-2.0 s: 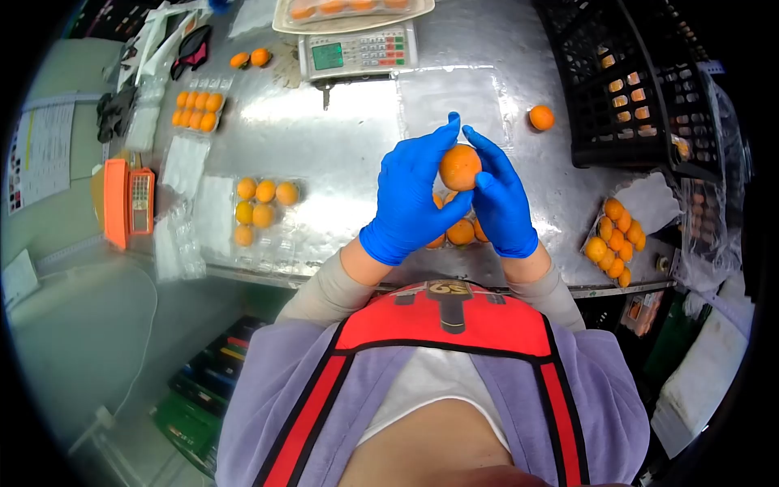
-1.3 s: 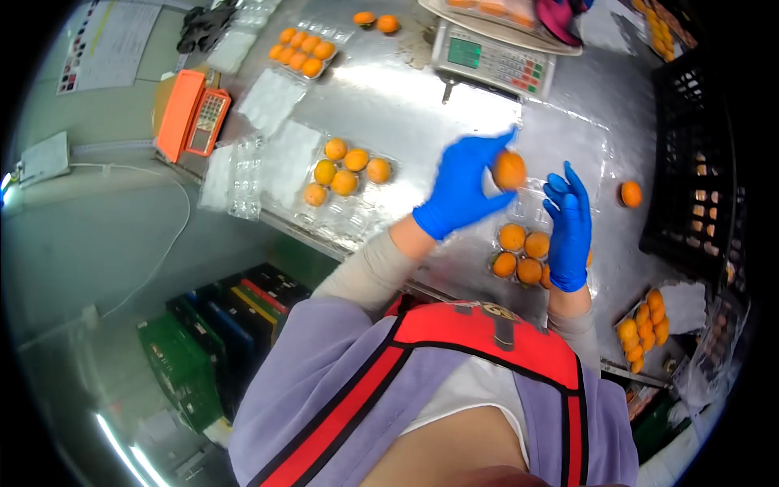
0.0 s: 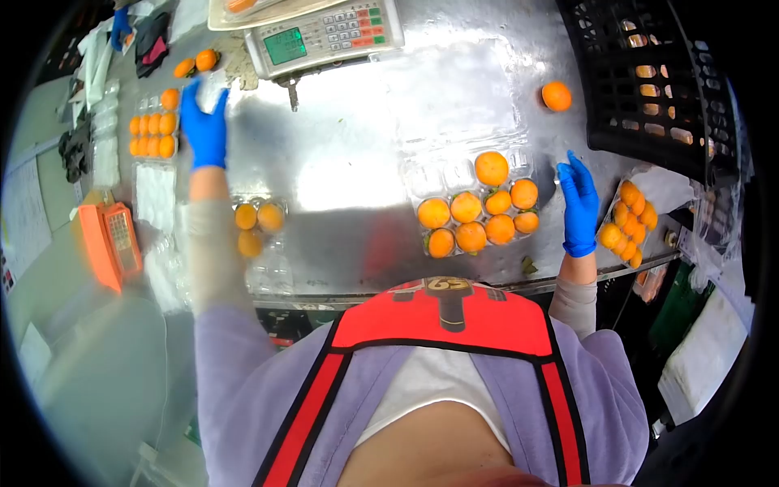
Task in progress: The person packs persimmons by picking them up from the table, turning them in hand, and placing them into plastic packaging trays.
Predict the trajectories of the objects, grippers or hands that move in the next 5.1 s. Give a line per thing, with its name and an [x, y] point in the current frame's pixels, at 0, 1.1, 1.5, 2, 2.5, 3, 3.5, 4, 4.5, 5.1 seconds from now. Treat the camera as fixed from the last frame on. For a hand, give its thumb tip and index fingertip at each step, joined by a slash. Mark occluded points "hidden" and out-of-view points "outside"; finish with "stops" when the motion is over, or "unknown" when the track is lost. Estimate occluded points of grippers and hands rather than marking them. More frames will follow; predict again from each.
orange persimmon: [441, 242] [463, 263] [479, 270] [488, 289] [483, 295] [486, 300] [469, 298] [467, 288] [456, 288] [458, 275]
left hand: [223, 92]/[198, 82] [468, 307]/[456, 250] [485, 313]/[465, 257] [378, 270]/[366, 256] [488, 326]/[482, 303] [426, 306]/[439, 292] [462, 327]/[458, 302] [450, 312]/[452, 286] [450, 310]/[444, 283] [418, 290]/[418, 240]
right hand: [565, 175]/[569, 156] [530, 250]/[511, 221] [513, 300]/[476, 256] [507, 331]/[496, 254] [504, 333]/[486, 263] [521, 343]/[474, 264] [489, 342]/[470, 253] [485, 321]/[469, 247] [474, 324]/[456, 247] [460, 308]/[477, 258]

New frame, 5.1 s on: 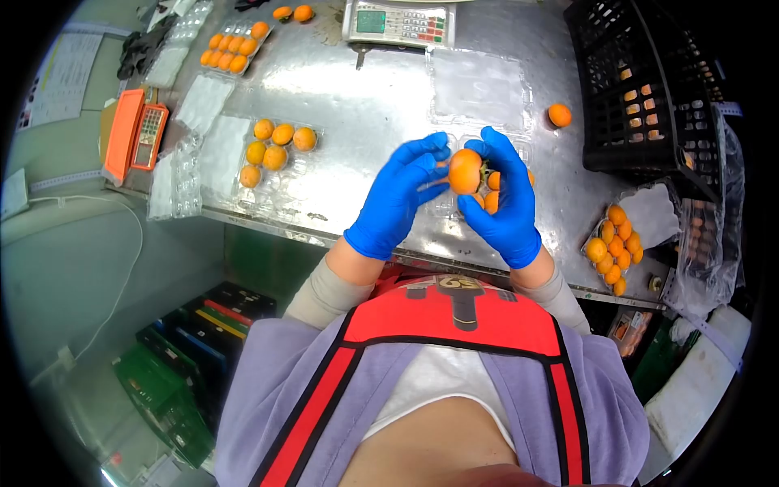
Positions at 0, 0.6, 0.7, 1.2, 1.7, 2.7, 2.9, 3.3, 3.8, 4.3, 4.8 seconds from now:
orange persimmon: [465, 172] [455, 173] [458, 174] [465, 176] [471, 175] [489, 173] [501, 167] [555, 190] [592, 229] stops
left hand: [433, 161]/[438, 141] [460, 199]/[441, 127] [462, 200]/[440, 129] [477, 198]/[460, 123] [476, 192]/[473, 132] [497, 199]/[482, 131] [490, 169]/[499, 139] [544, 177]/[565, 175] [581, 246]/[605, 200] [576, 246]/[607, 207] [585, 251]/[606, 187]
right hand: [463, 195]/[484, 135] [485, 195]/[517, 126] [488, 196]/[513, 129] [489, 179]/[478, 145] [473, 179]/[475, 161] [527, 163]/[510, 157] [548, 184]/[535, 173] [580, 221]/[575, 208] [596, 249]/[613, 219] [588, 239]/[597, 215] [616, 226]/[598, 212]

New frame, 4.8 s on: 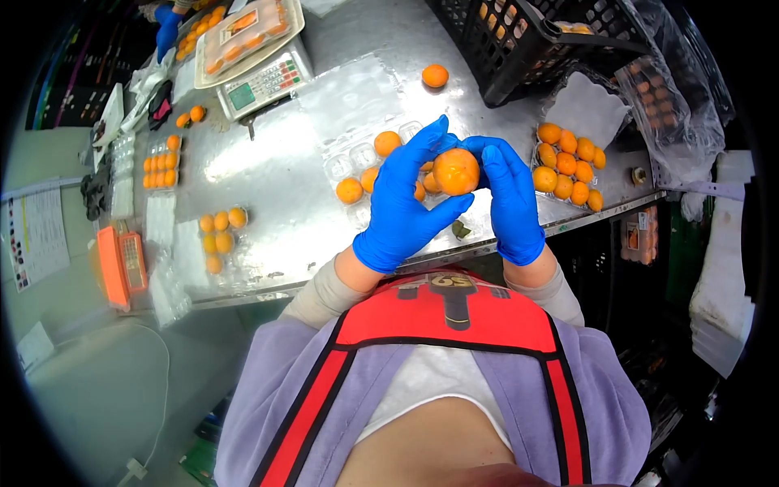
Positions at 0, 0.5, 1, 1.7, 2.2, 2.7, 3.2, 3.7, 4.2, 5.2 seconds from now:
orange persimmon: [456, 172] [449, 174] [452, 184] [451, 173] [453, 199] [288, 164] [273, 155] [268, 135] [189, 86] [191, 93]
left hand: [469, 197]/[439, 125] [461, 200]/[434, 134] [468, 213]/[437, 143] [452, 217]/[411, 142] [405, 208]/[394, 163] [313, 175]/[275, 140] [289, 164]/[262, 134] [269, 137]/[263, 118] [187, 85]/[179, 78] [187, 91]/[181, 84]
right hand: [489, 152]/[467, 150] [483, 159]/[461, 149] [475, 161]/[464, 157] [482, 168]/[429, 167] [480, 166]/[413, 211] [363, 160]/[343, 166] [285, 153]/[281, 144] [282, 133]/[277, 124] [301, 138]/[295, 130] [308, 161]/[303, 153]

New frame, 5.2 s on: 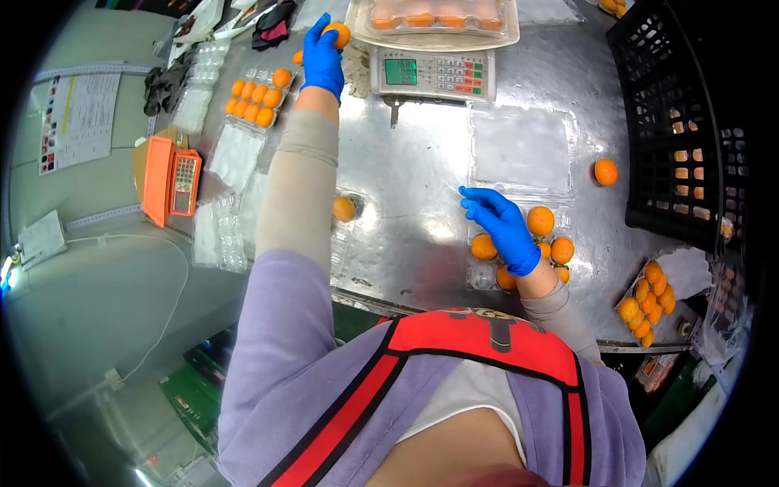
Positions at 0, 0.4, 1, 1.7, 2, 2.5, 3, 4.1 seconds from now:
orange persimmon: [336, 35] [336, 36] [325, 51] [392, 145] [447, 194] [554, 292] [643, 301] [655, 343]
closed labeled plastic box of persimmons: [436, 12] [436, 12] [436, 12] [436, 12] [436, 12] [436, 12] [436, 12] [504, 46]
left hand: [333, 32]/[325, 17] [333, 33]/[327, 18] [323, 47]/[315, 29] [388, 147]/[382, 121] [446, 197]/[445, 168] [553, 285]/[559, 259] [573, 252]/[559, 209] [471, 51]/[482, 46]
right hand: [472, 210]/[465, 194] [472, 210]/[465, 196] [476, 248]/[468, 228] [515, 311]/[509, 291] [530, 312]/[527, 291] [547, 314]/[574, 291] [633, 303]/[651, 299] [651, 340]/[661, 345]

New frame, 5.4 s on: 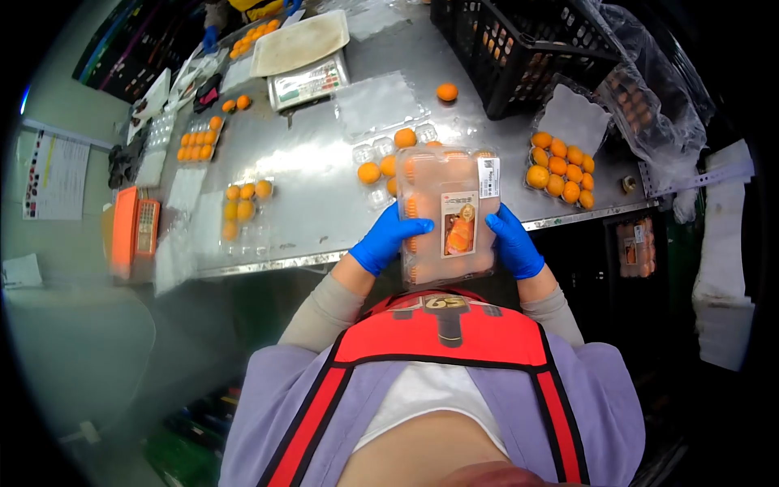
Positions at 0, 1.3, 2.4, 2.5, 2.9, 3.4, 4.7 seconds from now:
closed labeled plastic box of persimmons: [447, 215] [643, 249] [634, 244] stops
left hand: [429, 224]/[435, 200] [574, 213]/[565, 208] [498, 213]/[496, 206] [478, 217]/[476, 209] [364, 248]/[366, 238] [340, 237]/[343, 227] [350, 184]/[341, 174]
right hand: [487, 219]/[476, 198] [637, 262]/[645, 256] [636, 247]/[649, 241] [639, 238]/[654, 235] [537, 195]/[547, 174] [457, 188]/[458, 174] [436, 138]/[436, 133]

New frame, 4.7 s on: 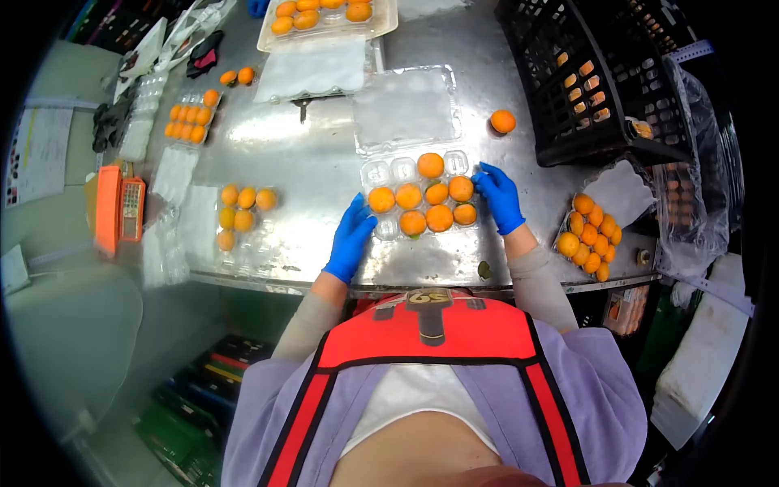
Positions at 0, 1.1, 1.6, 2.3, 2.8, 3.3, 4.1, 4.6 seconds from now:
orange persimmon: [437, 194] [437, 194] [437, 194] [437, 194] [417, 178] [414, 175] [428, 163] [426, 164]
open clear plastic tray of persimmons: [421, 194] [438, 171] stops
left hand: [373, 219]/[361, 198] [377, 185]/[367, 164] [368, 192]/[359, 169] [368, 205]/[360, 182] [420, 201]/[408, 154] [417, 204]/[390, 146] [370, 149]/[383, 145] [399, 167]/[398, 135]
right hand: [479, 178]/[478, 167] [508, 208]/[510, 197] [485, 180]/[487, 163] [458, 178]/[464, 161] [428, 188]/[436, 157] [440, 183]/[421, 150] [447, 154]/[413, 147] [425, 183]/[443, 122]

